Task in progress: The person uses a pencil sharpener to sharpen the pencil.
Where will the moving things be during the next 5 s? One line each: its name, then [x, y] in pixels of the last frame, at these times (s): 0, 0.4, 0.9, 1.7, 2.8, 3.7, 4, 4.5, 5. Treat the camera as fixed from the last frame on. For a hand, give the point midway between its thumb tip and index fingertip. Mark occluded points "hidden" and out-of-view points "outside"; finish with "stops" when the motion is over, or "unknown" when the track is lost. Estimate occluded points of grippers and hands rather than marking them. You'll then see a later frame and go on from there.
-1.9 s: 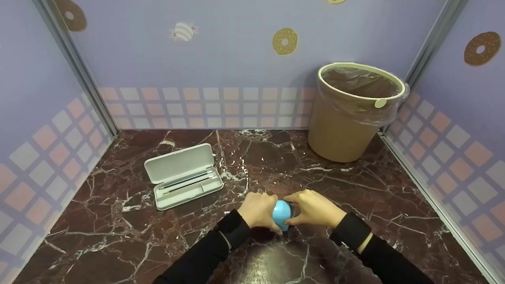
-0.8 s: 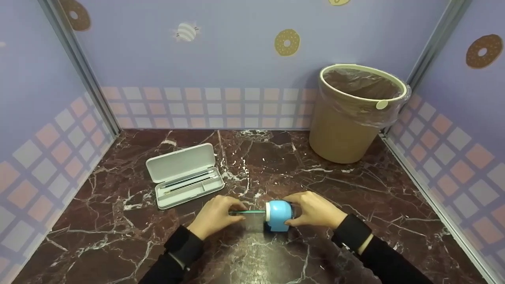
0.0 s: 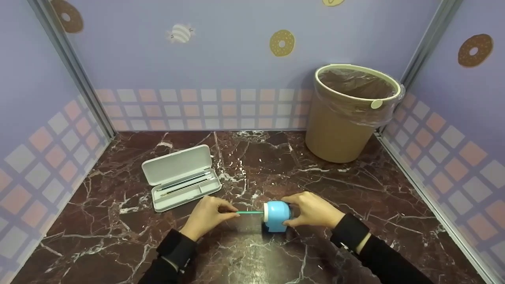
green pencil: [249, 212] [248, 212] [248, 212] [247, 213] [246, 213] [246, 214] [246, 214] [228, 207] [234, 204]
left hand: [234, 210] [232, 209] [231, 210] [228, 212] [228, 213] [227, 213] [227, 213] [207, 210] [212, 208]

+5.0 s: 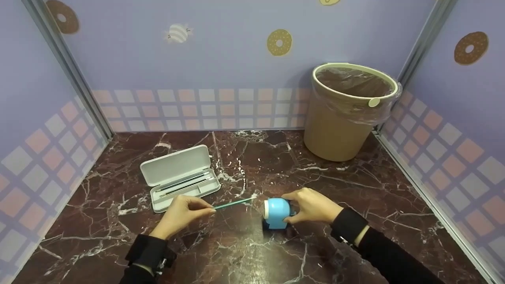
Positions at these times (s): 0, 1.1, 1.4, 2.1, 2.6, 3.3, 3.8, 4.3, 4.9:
green pencil: [233, 204] [274, 164] [282, 164] [283, 165] [285, 167] [286, 165] [271, 174] [266, 187] [263, 189]
left hand: [212, 208] [255, 180] [261, 180] [263, 182] [265, 183] [265, 182] [258, 177] [259, 184] [256, 190]
right hand: [279, 207] [279, 206] [278, 205] [279, 180] [274, 174] [276, 172] [276, 179] [279, 179] [277, 183]

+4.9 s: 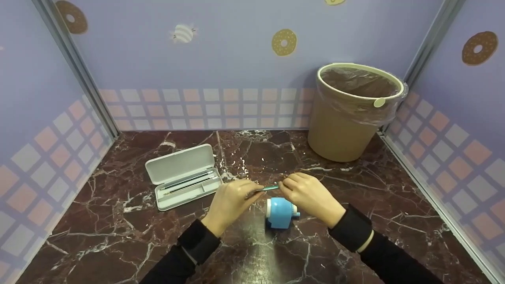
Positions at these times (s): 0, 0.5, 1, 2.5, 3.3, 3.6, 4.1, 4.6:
green pencil: [267, 189] [267, 188] [267, 190] [268, 186] [258, 179] [241, 168] [211, 163] [192, 174]
left hand: [259, 189] [251, 189] [247, 193] [160, 192] [164, 193] stops
right hand: [280, 183] [285, 183] [287, 184] [289, 182] [275, 174] [259, 164] [231, 157] [214, 163]

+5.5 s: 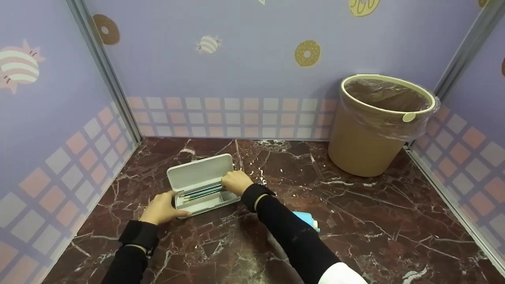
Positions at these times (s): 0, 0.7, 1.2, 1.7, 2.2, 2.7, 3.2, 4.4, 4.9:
left hand: [183, 202] [183, 203] [183, 203] [183, 203] [183, 203] [183, 203] [183, 204] [183, 201] [197, 194]
right hand: [226, 183] [224, 181] [223, 182] [227, 180] [236, 177] [260, 183] [286, 203] [297, 222] [298, 221]

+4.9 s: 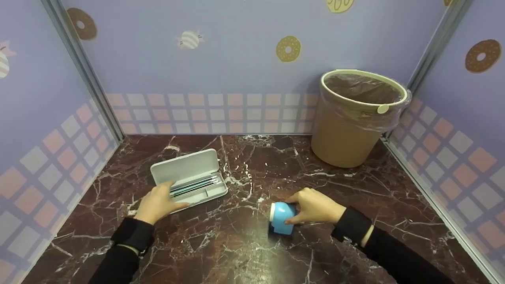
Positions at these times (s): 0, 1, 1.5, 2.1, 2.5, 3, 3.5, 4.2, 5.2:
blue pencil sharpener: [283, 218] [277, 193] [276, 192] [277, 192] [276, 193] [273, 203] [281, 220] [282, 230] [277, 221]
left hand: [182, 190] [264, 197] [270, 195] [270, 195] [269, 195] [266, 206] [271, 221] [272, 229] [271, 215]
right hand: [281, 211] [277, 188] [277, 188] [278, 189] [278, 189] [287, 190] [287, 204] [284, 218] [281, 215]

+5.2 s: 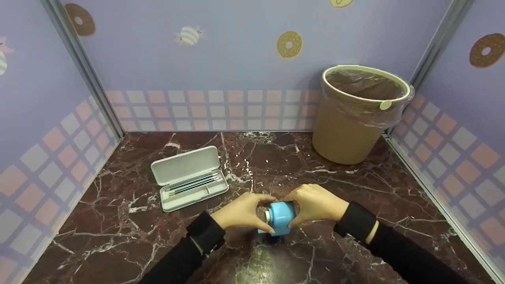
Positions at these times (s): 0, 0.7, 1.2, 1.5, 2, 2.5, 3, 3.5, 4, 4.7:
right hand: [283, 213] [280, 219] [279, 217] [279, 218] [278, 222] [279, 224] [280, 225] [280, 224] [283, 225] [305, 223]

